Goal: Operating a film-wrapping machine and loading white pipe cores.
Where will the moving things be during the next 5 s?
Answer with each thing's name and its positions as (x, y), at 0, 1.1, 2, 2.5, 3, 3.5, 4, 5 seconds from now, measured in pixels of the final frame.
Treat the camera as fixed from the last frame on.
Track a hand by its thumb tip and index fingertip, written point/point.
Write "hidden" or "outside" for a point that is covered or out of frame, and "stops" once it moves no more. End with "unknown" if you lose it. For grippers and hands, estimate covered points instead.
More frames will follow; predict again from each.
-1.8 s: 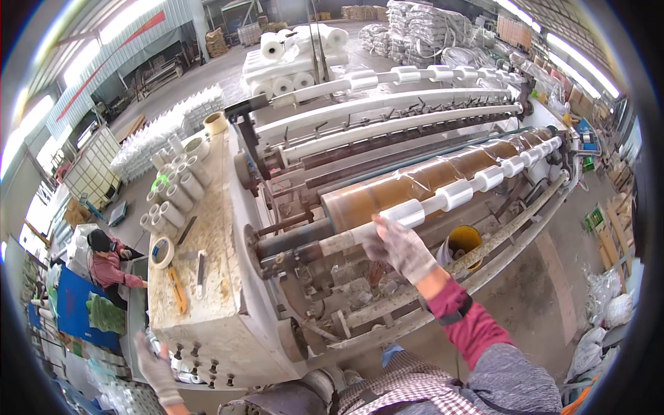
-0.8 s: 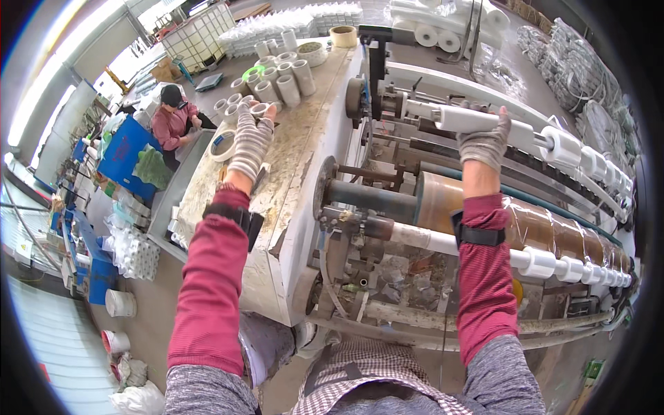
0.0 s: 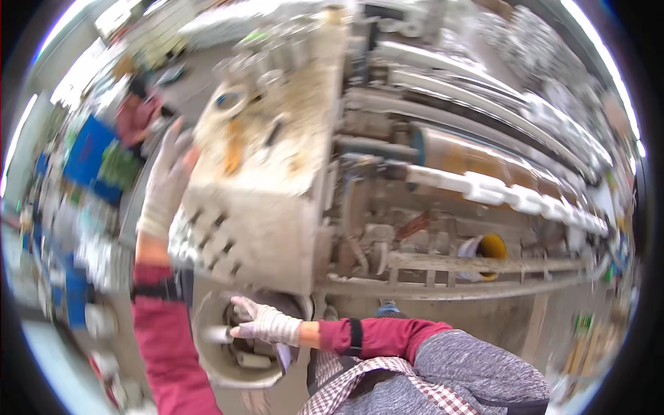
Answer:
white film roll: (539, 108) (491, 78) (189, 374) hidden hidden hidden hidden hidden
white film roll: (563, 126) (513, 97) (150, 383) hidden hidden hidden hidden hidden
white film roll: (566, 122) (566, 122) (566, 122) (566, 122) (566, 122) (521, 121) (440, 97) outside
white film roll: (578, 131) (578, 131) (578, 131) (578, 131) (578, 131) (566, 131) (522, 114) (248, 321)
white spacer tube: hidden (551, 103) (150, 331) (207, 341) hidden hidden hidden hidden
white spacer tube: hidden hidden hidden hidden (584, 139) (545, 126) (487, 105) (238, 374)
white spacer tube: hidden hidden hidden hidden hidden (575, 136) (552, 122) (242, 265)
steel winding shaft: (488, 81) (555, 112) hidden hidden (540, 107) (554, 121) (571, 126) hidden
left hand: (189, 154)/(183, 125) (446, 100)/(444, 62) (212, 384)/(184, 370) (151, 257)/(149, 244) (352, 98)/(344, 89) (376, 63)/(378, 65) (452, 73)/(446, 79) outside
right hand: (234, 329)/(232, 304) (523, 93)/(513, 92) (192, 302)/(196, 284) (223, 339)/(222, 323) (578, 193)/(573, 191) (583, 135)/(573, 135) (548, 111)/(537, 109) (239, 280)/(233, 285)

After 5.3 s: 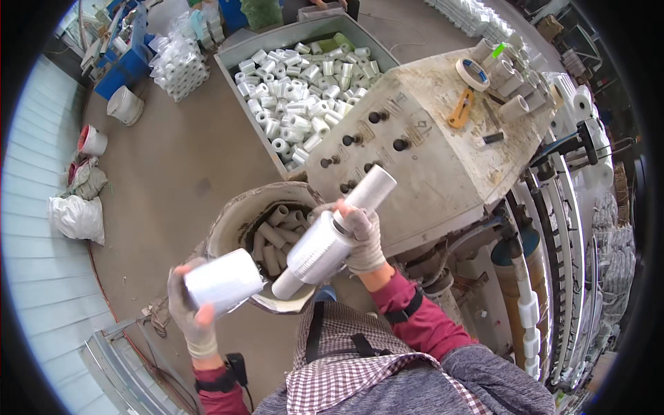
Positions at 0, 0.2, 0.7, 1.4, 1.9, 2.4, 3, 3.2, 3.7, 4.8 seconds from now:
white film roll: (223, 282) (271, 288) (274, 106) hidden hidden hidden hidden hidden hidden hidden
white film roll: (320, 249) (314, 237) (291, 219) (257, 255) (242, 215) hidden hidden hidden hidden hidden
white film roll: (586, 365) (586, 365) (586, 365) (586, 365) (586, 365) (586, 365) (586, 365) (586, 365) (574, 301) (566, 205)
white film roll: (584, 373) (584, 373) (584, 373) (584, 373) (584, 373) (584, 373) (584, 373) (584, 373) (579, 333) (582, 263)
white film roll: (582, 380) (582, 380) (582, 380) (582, 380) (582, 380) (582, 380) (582, 380) (582, 380) (581, 355) (592, 327)
white spacer tube: (288, 283) (296, 264) hidden hidden hidden hidden hidden hidden hidden hidden
white spacer tube: (369, 191) (354, 185) (321, 194) (299, 290) (282, 241) hidden hidden hidden hidden hidden
white spacer tube: hidden hidden hidden hidden hidden hidden (584, 376) (584, 376) (578, 322) (586, 267)
white spacer tube: hidden hidden hidden hidden hidden hidden hidden hidden (580, 346) (590, 303)
steel winding shaft: hidden hidden hidden hidden hidden (558, 239) (558, 239) (587, 330) (579, 301) (593, 344)
left hand: (219, 303)/(198, 264) (267, 300)/(247, 269) (299, 251)/(275, 182) (253, 292)/(229, 249) (242, 220)/(232, 197) (419, 142)/(414, 121) (576, 251)/(597, 247) (577, 224)/(583, 214) (587, 246)/(583, 242) (594, 235)/(586, 226)
right hand: (348, 205)/(336, 208) (334, 199)/(329, 199) (290, 218)/(290, 214) (296, 306)/(297, 288) (285, 267)/(288, 229) (486, 318)/(487, 305) (535, 405)/(537, 401) (551, 409)/(551, 406) (577, 373)/(578, 371) (586, 329)/(587, 324)

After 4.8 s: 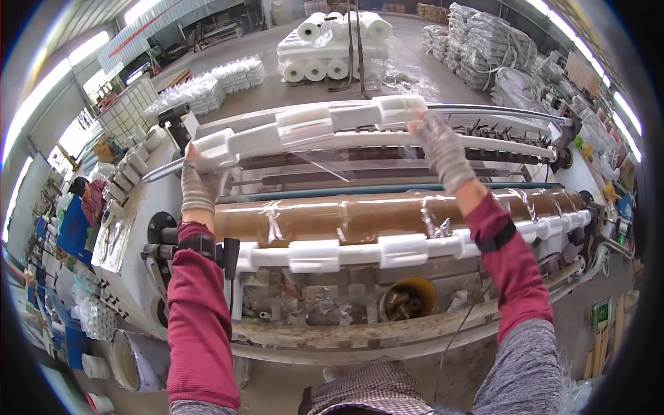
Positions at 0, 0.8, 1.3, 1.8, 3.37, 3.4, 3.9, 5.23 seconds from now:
white film roll: (213, 151) (137, 187) (85, 332) (72, 277) hidden hidden hidden hidden
white film roll: (305, 126) (213, 153) (121, 330) (101, 336) (150, 381) (152, 381) (122, 372) hidden
white film roll: (400, 110) (329, 119) hidden hidden hidden hidden hidden (308, 104)
white spacer tube: (256, 140) (148, 179) (104, 341) hidden hidden hidden hidden hidden
white spacer tube: (355, 117) (231, 145) (122, 293) (99, 305) hidden hidden hidden hidden
steel winding shaft: (436, 107) (242, 132) stops
left hand: (189, 143)/(205, 140) (109, 189)/(119, 185) (76, 329)/(78, 323) (113, 353)/(98, 323) (184, 398)/(175, 377) (185, 398)/(175, 377) (166, 396)/(159, 375) (98, 334)/(93, 321)
right hand: (411, 124)/(414, 118) (204, 136)/(203, 138) (110, 310)/(119, 301) (92, 322)/(99, 319) (153, 386)/(162, 391) (152, 380)/(161, 386) (152, 392)/(162, 397) (392, 104)/(388, 106)

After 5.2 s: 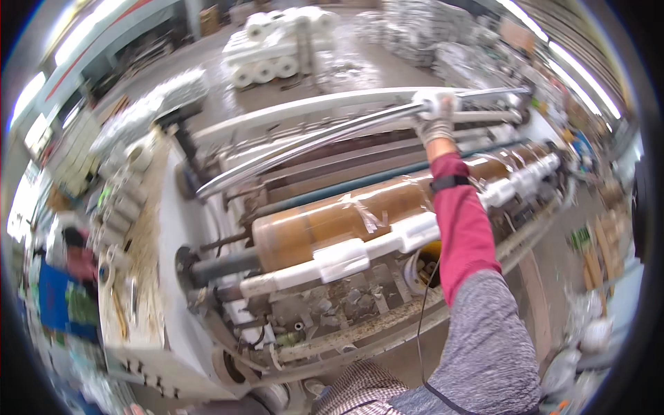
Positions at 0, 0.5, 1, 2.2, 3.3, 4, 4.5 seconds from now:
white film roll: (436, 103) (171, 199) (118, 397) hidden hidden hidden hidden
left hand: outside/(130, 405) outside outside unknown
right hand: (443, 100)/(428, 100) (172, 192)/(164, 188) (106, 389)/(117, 388) unknown

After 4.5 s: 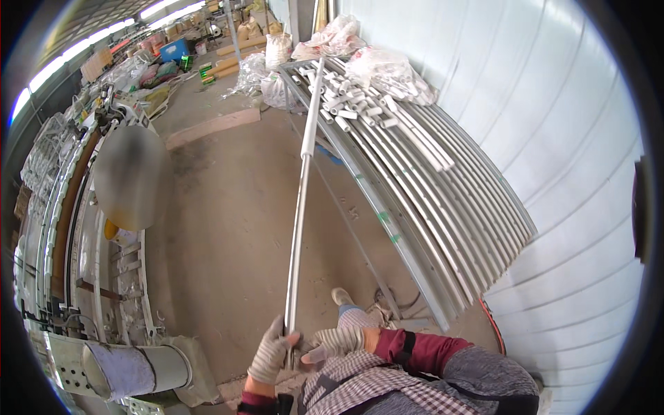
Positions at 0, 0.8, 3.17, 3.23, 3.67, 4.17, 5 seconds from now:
long metal rod: (303, 187) (308, 213) hidden hidden hidden hidden hidden
row of white pipe cores: (312, 114) (303, 130) hidden hidden hidden hidden hidden
left hand: (301, 334)/(298, 316) (310, 343)/(310, 346) unknown
right hand: (312, 349)/(312, 349) (306, 158)/(312, 169) unknown

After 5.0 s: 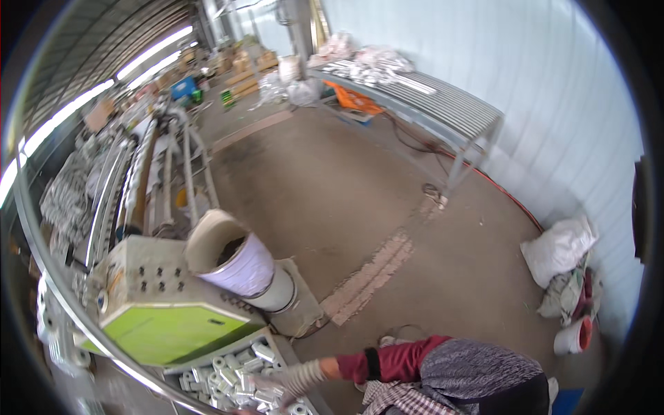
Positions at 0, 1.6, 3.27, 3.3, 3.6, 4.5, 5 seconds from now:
long metal rod: (93, 334) (480, 139) (449, 97) (449, 97) hidden hidden hidden
left hand: (241, 410)/outside (481, 140)/(479, 142) (493, 184)/(486, 191) (490, 189)/(483, 196) (456, 209)/(449, 216) (373, 266)/(371, 273) (342, 280)/(343, 282)
right hand: (269, 404)/(246, 386) (559, 215)/(560, 220) (489, 130)/(488, 133) (486, 129)/(486, 133) (461, 133)/(458, 136) (232, 245)/(228, 247) (243, 255)/(243, 251)

